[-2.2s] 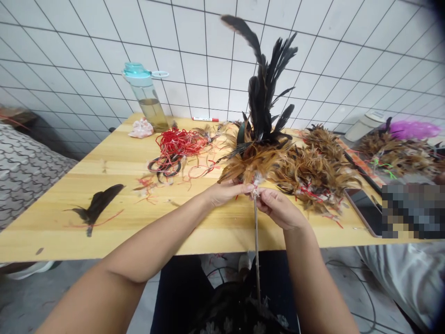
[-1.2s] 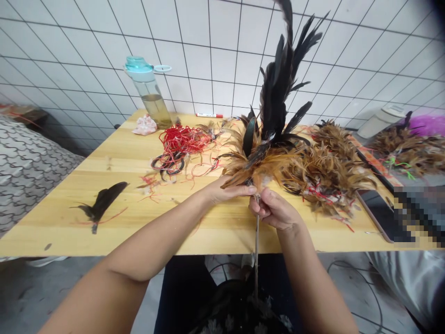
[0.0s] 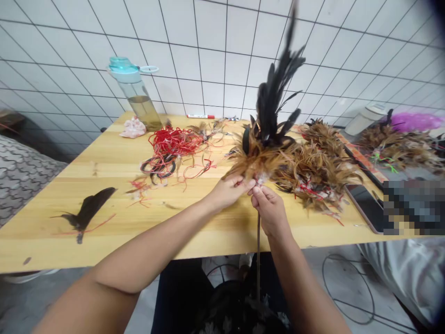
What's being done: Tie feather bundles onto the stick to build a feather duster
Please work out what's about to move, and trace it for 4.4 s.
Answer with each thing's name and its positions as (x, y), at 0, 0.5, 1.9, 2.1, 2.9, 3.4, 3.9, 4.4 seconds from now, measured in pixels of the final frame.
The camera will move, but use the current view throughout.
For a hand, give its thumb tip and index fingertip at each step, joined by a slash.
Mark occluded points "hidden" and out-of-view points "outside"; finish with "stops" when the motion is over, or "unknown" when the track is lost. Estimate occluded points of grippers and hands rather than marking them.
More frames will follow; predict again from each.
feather duster on a stick: (264, 150) (258, 156) (343, 159) (357, 165) (427, 195) (394, 199) (319, 178) (307, 177)
small brown feather bundle: hidden hidden hidden hidden hidden (310, 191) (317, 211) (337, 259)
red binding string: (248, 184) (242, 183) (264, 185) (263, 189) (335, 228) (334, 228) (319, 226) hidden
left hand: (256, 182)/(249, 191) (251, 182)/(242, 191) (247, 183)/(248, 188) (243, 186)/(244, 190) (302, 193)/(301, 194) (317, 196)/(311, 194) (314, 204)/(317, 208) (333, 225)/(325, 229)
right hand: (252, 186)/(251, 196) (252, 185)/(255, 197) (328, 195)/(329, 200) unknown

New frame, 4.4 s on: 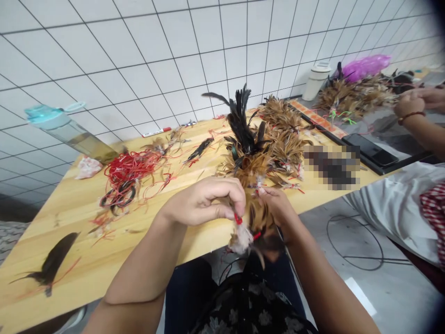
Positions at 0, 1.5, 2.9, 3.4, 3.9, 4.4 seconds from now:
feather duster on a stick: (250, 160) (191, 148) (179, 156) (181, 157) (176, 155) (177, 154)
small brown feather bundle: (249, 234) (181, 175) (186, 183) (188, 184) (185, 184) (183, 185)
left hand: (242, 204)/(244, 208) (182, 168)/(185, 167) (185, 170)/(189, 172) (190, 171)/(194, 173) (187, 169)/(192, 171) (188, 168)/(192, 169)
right hand: (255, 188)/(262, 202) (200, 169)/(204, 173) (194, 178)/(197, 186) (201, 180)/(203, 187) (189, 176)/(204, 188) (191, 176)/(203, 187)

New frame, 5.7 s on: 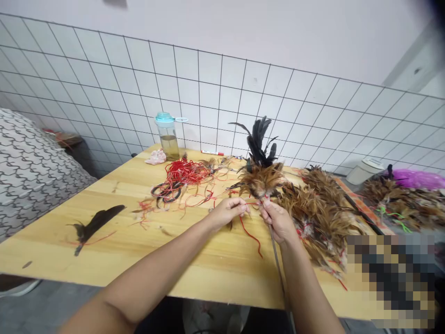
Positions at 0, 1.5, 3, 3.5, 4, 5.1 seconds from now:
feather duster on a stick: (262, 176) (296, 202) (263, 190) (254, 193) (249, 189) (245, 188)
red binding string: (249, 232) (274, 226) (249, 228) (253, 213) (252, 210) (247, 208)
left hand: (250, 207)/(249, 213) (265, 226)/(260, 225) (252, 209)/(245, 213) (253, 220)/(250, 222) (252, 211)/(246, 222) (251, 210)/(249, 215)
right hand: (262, 202)/(265, 213) (304, 235)/(303, 251) (261, 214)/(263, 223) (253, 214)/(253, 225) (252, 214)/(248, 226) (281, 233)/(273, 219)

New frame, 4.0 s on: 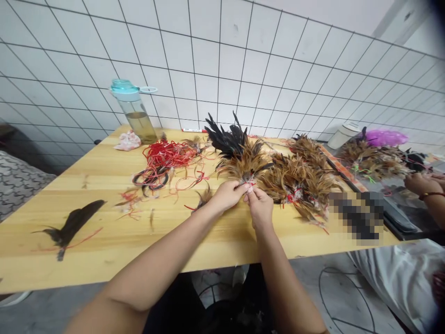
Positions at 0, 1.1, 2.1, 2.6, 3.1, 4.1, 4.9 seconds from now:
feather duster on a stick: (243, 163) (239, 163) (238, 162) (242, 163) (257, 161) (241, 163) (244, 163)
red binding string: (248, 184) (243, 183) (241, 184) (246, 188) (250, 183) (240, 199) (248, 189)
left hand: (249, 185)/(243, 196) (248, 183)/(246, 189) (247, 185)/(241, 195) (250, 189)/(244, 192) (247, 183)/(243, 184) (254, 188)/(247, 194) (253, 192)/(249, 195)
right hand: (248, 188)/(245, 199) (279, 201)/(270, 189) (244, 189)/(239, 195) (248, 192)/(245, 198) (257, 187)/(256, 192) (248, 194)/(250, 205) (249, 190)/(246, 196)

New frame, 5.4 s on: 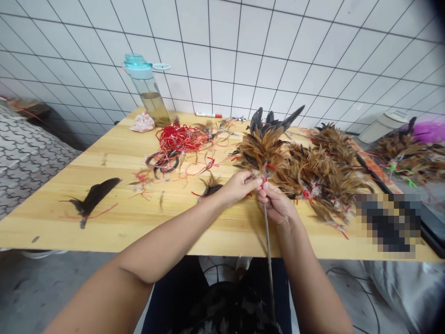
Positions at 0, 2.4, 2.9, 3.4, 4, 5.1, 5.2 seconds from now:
feather duster on a stick: (263, 151) (276, 159) (274, 156) (268, 158) (277, 163) (277, 168) (270, 167)
small brown feather bundle: (211, 186) (259, 177) (256, 175) (251, 177) hidden hidden hidden
red binding string: (264, 182) (258, 201) (256, 200) (254, 199) (259, 188) (267, 210) (273, 214)
left hand: (266, 181)/(257, 185) (274, 182)/(266, 182) (271, 181)/(262, 183) (268, 182)/(257, 187) (254, 184)/(249, 189) (256, 214)/(253, 220) (264, 223)/(258, 228)

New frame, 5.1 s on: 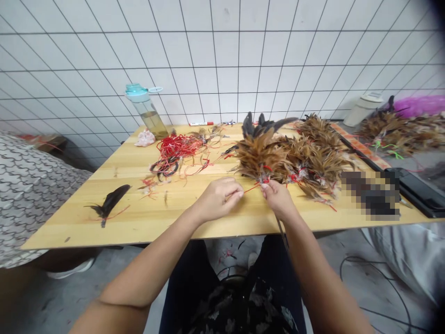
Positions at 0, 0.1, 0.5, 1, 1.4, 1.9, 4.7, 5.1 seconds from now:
feather duster on a stick: (260, 156) (255, 156) (215, 196) (282, 154) (269, 153) (271, 155) (234, 151) (236, 151)
red binding string: (252, 188) (255, 190) (256, 196) (257, 185) (258, 178) (253, 174) (240, 178) (242, 177)
left hand: (242, 192)/(241, 199) (247, 197)/(246, 204) (260, 184)/(255, 186) unknown
right hand: (259, 183)/(261, 191) (260, 186)/(259, 191) (254, 214)/(255, 221) (294, 194)/(291, 207) (262, 174)/(264, 183) (265, 181)/(273, 185) (240, 181)/(249, 188) (243, 180)/(251, 186)

